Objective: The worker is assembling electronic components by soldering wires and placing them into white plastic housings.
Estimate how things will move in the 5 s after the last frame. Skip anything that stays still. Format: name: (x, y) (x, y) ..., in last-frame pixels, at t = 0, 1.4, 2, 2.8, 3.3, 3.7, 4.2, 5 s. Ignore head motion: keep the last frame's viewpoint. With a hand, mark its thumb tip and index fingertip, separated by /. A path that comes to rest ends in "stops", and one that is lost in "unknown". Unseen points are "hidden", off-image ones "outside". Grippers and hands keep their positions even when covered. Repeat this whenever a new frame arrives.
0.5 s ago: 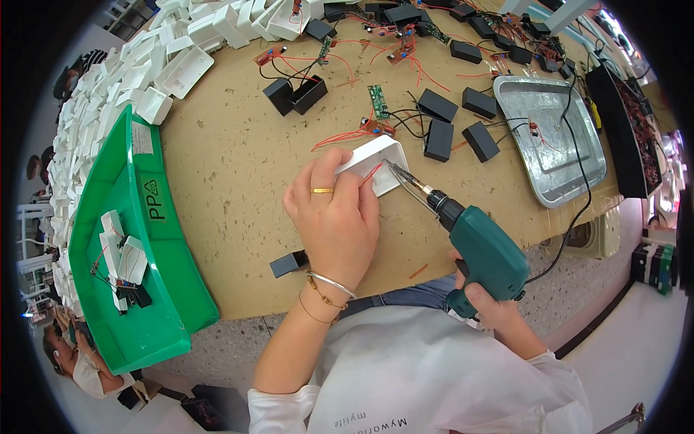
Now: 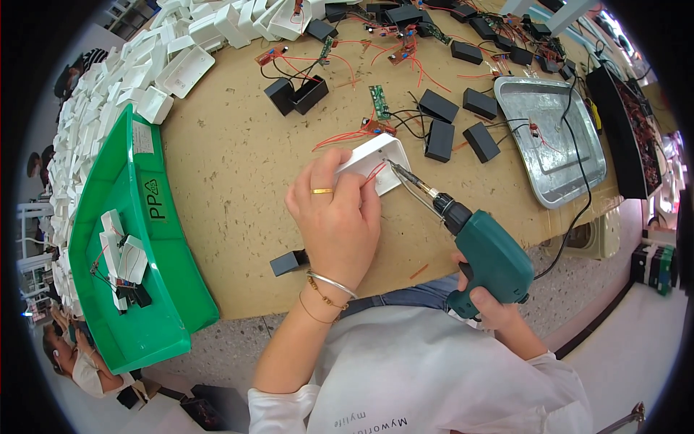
teal soldering gun: (488, 252) (502, 269) (481, 255) (481, 248) (487, 252) (503, 262) (513, 254) (507, 241)
white plastic housing with wired components: (373, 165) (383, 164) (384, 164) (384, 163) (383, 163) (384, 164) (379, 166) (100, 265)
left hand: (369, 186)/(360, 183) (384, 179)/(376, 172) (379, 181)/(374, 172) (378, 179)/(373, 177) (377, 178)/(373, 177) (377, 179)/(373, 178) (375, 198)/(358, 150) (127, 159)/(106, 164)
right hand: (471, 294)/(459, 252) (477, 312)/(466, 263) (457, 297)/(458, 252) (453, 281)/(455, 269) (461, 289)/(459, 266) (481, 300)/(466, 255) (495, 295)/(470, 247) (488, 281)/(471, 241)

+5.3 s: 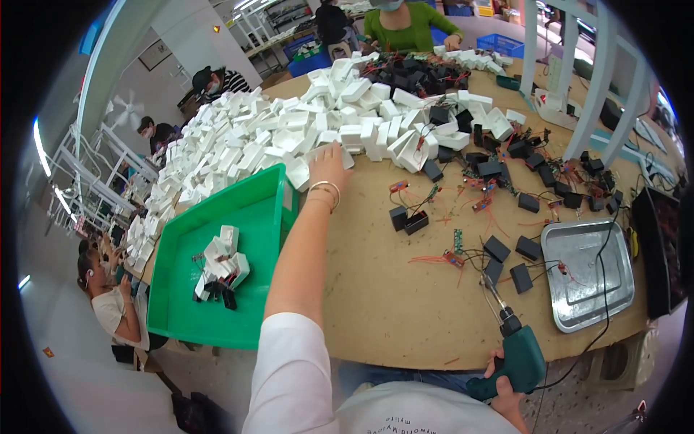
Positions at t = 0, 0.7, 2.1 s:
teal soldering gun: (522, 355) (526, 350) (534, 342)
empty white plastic housing: (334, 158) (421, 293) (412, 275)
green circuit board wired to black box and red board: (458, 240) (458, 240) (374, 144)
left hand: (349, 168)/(338, 142) (410, 304)/(406, 276) (383, 149)/(379, 120)
right hand: (499, 378)/(499, 350) (504, 376)/(498, 348) (518, 367)/(507, 343)

